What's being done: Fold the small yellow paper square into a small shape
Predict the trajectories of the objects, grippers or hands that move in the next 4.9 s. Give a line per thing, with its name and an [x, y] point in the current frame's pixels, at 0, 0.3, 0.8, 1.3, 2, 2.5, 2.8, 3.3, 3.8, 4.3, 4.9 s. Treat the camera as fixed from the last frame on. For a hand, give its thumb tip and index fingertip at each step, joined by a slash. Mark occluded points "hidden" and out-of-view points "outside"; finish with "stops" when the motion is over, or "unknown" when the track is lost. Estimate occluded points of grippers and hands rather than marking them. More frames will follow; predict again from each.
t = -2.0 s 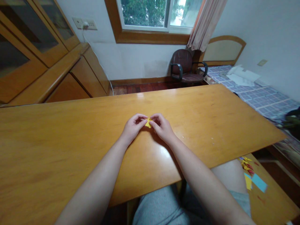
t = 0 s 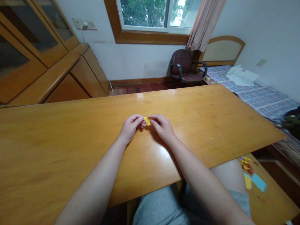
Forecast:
left hand: [144, 118]/[144, 122] [143, 118]/[144, 122] [145, 119]/[144, 117] [147, 121]/[147, 121] [148, 124]/[148, 124] [147, 121]/[146, 121] [148, 121]/[146, 118] [148, 122]/[146, 118] [148, 121]/[145, 118] [146, 121]/[144, 115] [147, 120]/[146, 122]

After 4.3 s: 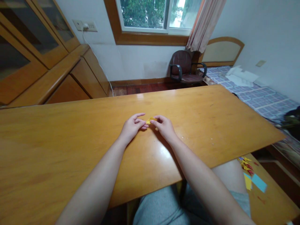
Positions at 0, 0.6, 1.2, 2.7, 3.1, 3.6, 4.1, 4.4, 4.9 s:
left hand: [147, 122]/[145, 115] [147, 121]/[147, 122] [148, 124]/[146, 127] [150, 126]/[148, 130] [148, 123]/[147, 126] stops

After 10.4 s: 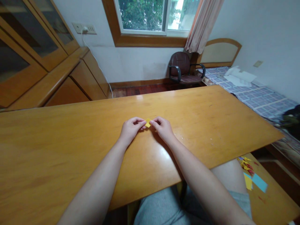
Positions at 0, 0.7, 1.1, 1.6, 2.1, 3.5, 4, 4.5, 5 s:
left hand: [147, 122]/[144, 122] [146, 121]/[143, 122] [147, 123]/[144, 122] [144, 120]/[143, 119] [143, 120]/[142, 115] [139, 117]/[141, 117] [143, 120]/[141, 115] stops
right hand: [151, 122]/[152, 125] [151, 120]/[152, 122] [150, 121]/[150, 124] [152, 120]/[151, 123] [152, 120]/[151, 123] [153, 120]/[152, 120] [153, 124]/[149, 122] [154, 120]/[151, 118] [152, 121]/[151, 118]

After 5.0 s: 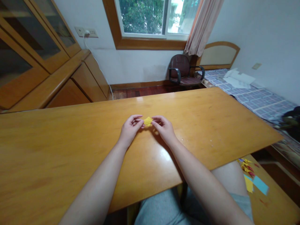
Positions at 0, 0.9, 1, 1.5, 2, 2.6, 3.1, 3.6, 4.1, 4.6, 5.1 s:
left hand: [144, 122]/[142, 117] [143, 121]/[143, 123] [142, 120]/[143, 122] [141, 119]/[143, 122] [144, 121]/[144, 125] [146, 123]/[145, 124] [146, 124]/[144, 126] [147, 124]/[145, 124] [145, 123]/[144, 125] [144, 123]/[144, 125] [142, 120]/[143, 122]
right hand: [153, 123]/[152, 119] [151, 123]/[151, 126] [151, 123]/[151, 126] [151, 123]/[151, 126] [149, 126]/[150, 129] stops

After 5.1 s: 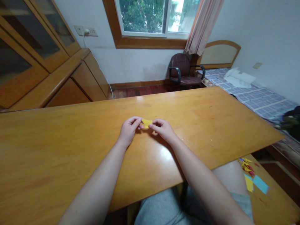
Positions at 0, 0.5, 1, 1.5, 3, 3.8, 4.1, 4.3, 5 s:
left hand: [142, 120]/[143, 122] [142, 119]/[143, 122] [142, 119]/[142, 121] [142, 119]/[143, 121] [146, 122]/[145, 123] [146, 123]/[146, 123] [147, 123]/[146, 126] [146, 123]/[144, 128] [145, 122]/[143, 129]

